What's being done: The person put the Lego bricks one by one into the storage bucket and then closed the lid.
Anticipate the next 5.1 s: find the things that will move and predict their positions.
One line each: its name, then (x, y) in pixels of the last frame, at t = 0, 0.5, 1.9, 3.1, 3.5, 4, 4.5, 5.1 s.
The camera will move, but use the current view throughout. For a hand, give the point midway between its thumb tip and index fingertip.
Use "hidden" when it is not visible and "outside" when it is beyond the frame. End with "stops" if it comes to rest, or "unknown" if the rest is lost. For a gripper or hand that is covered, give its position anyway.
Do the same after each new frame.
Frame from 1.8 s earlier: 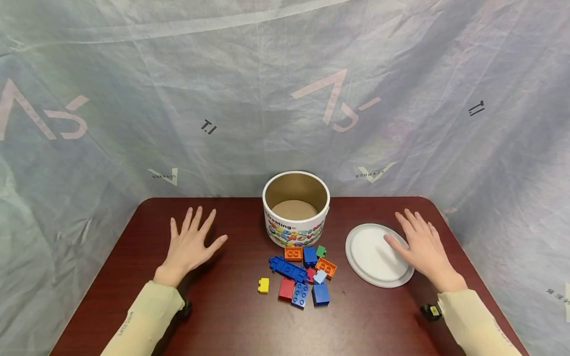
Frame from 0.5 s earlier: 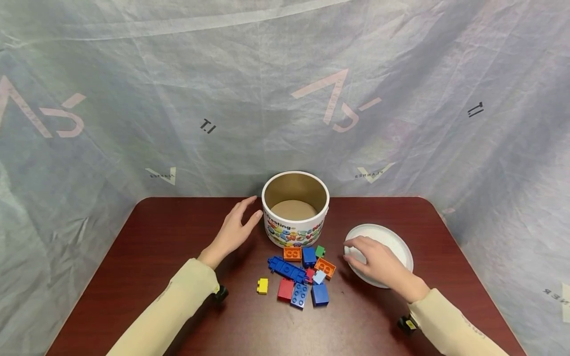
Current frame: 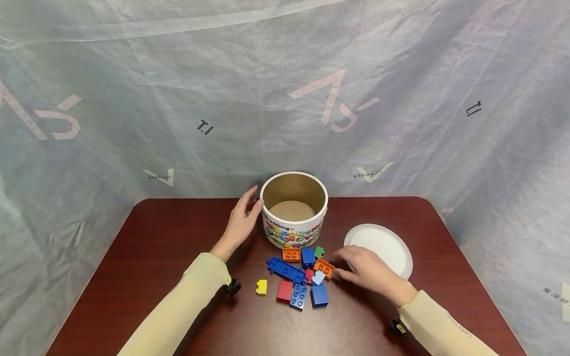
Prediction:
orange Lego brick: (324, 268) (324, 267) (334, 258) (331, 216) (320, 203) (307, 196) (299, 199) hidden
right hand: (334, 266) (328, 271) (341, 261) (339, 220) (328, 206) (314, 199) (305, 201) (304, 202)

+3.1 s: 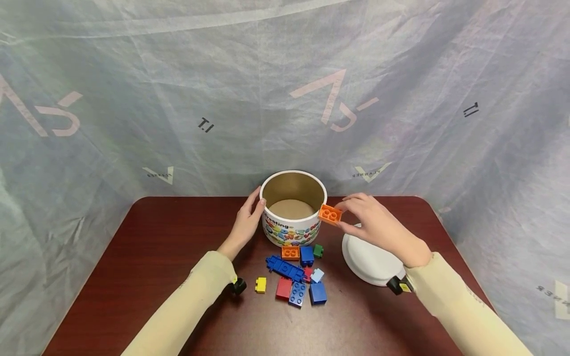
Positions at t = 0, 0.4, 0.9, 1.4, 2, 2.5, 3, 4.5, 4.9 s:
orange Lego brick: (330, 215) (320, 201) (307, 195) (298, 198) hidden hidden hidden hidden hidden
right hand: (338, 219) (327, 205) (313, 197) (304, 200) (303, 201) (310, 196) (318, 203) (324, 264) (318, 275)

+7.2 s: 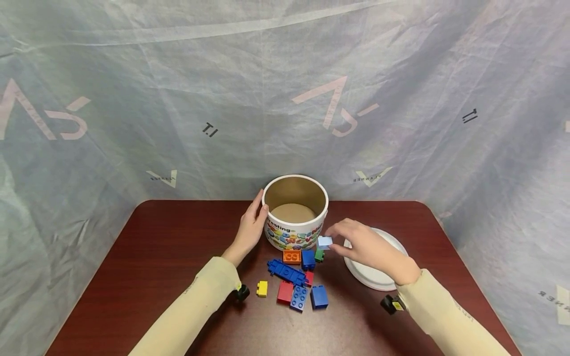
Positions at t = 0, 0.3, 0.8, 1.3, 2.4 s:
small light blue Lego brick: (324, 242) (322, 231) (316, 217) (309, 203) (301, 195)
right hand: (329, 243) (327, 233) (321, 220) (314, 202) (305, 193)

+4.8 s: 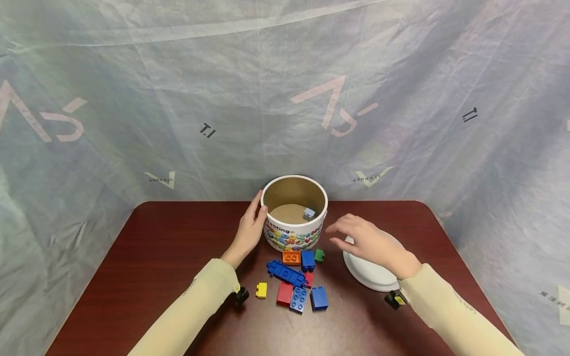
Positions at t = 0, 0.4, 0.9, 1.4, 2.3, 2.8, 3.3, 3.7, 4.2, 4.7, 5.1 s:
square blue Lego brick: (319, 299) (319, 299) (319, 299) (319, 299) (320, 298) (325, 289) (329, 272) (328, 257) (325, 221) (312, 205) (308, 196)
right hand: (330, 239) (331, 257) (326, 284) (323, 298) (325, 299) (329, 290) (332, 273) (333, 256) (330, 224) (317, 206) (312, 196)

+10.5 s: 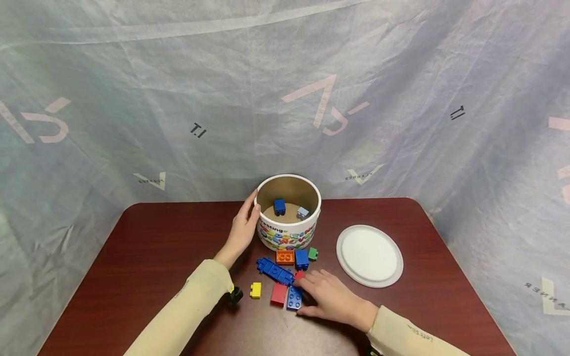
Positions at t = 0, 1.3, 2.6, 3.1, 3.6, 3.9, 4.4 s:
blue eight-stud Lego brick: (295, 298) (307, 295) (306, 227) (307, 205) (304, 196) (300, 194) (293, 194)
right hand: (296, 300) (310, 296) (310, 231) (311, 206) (307, 196) (302, 196) (294, 195)

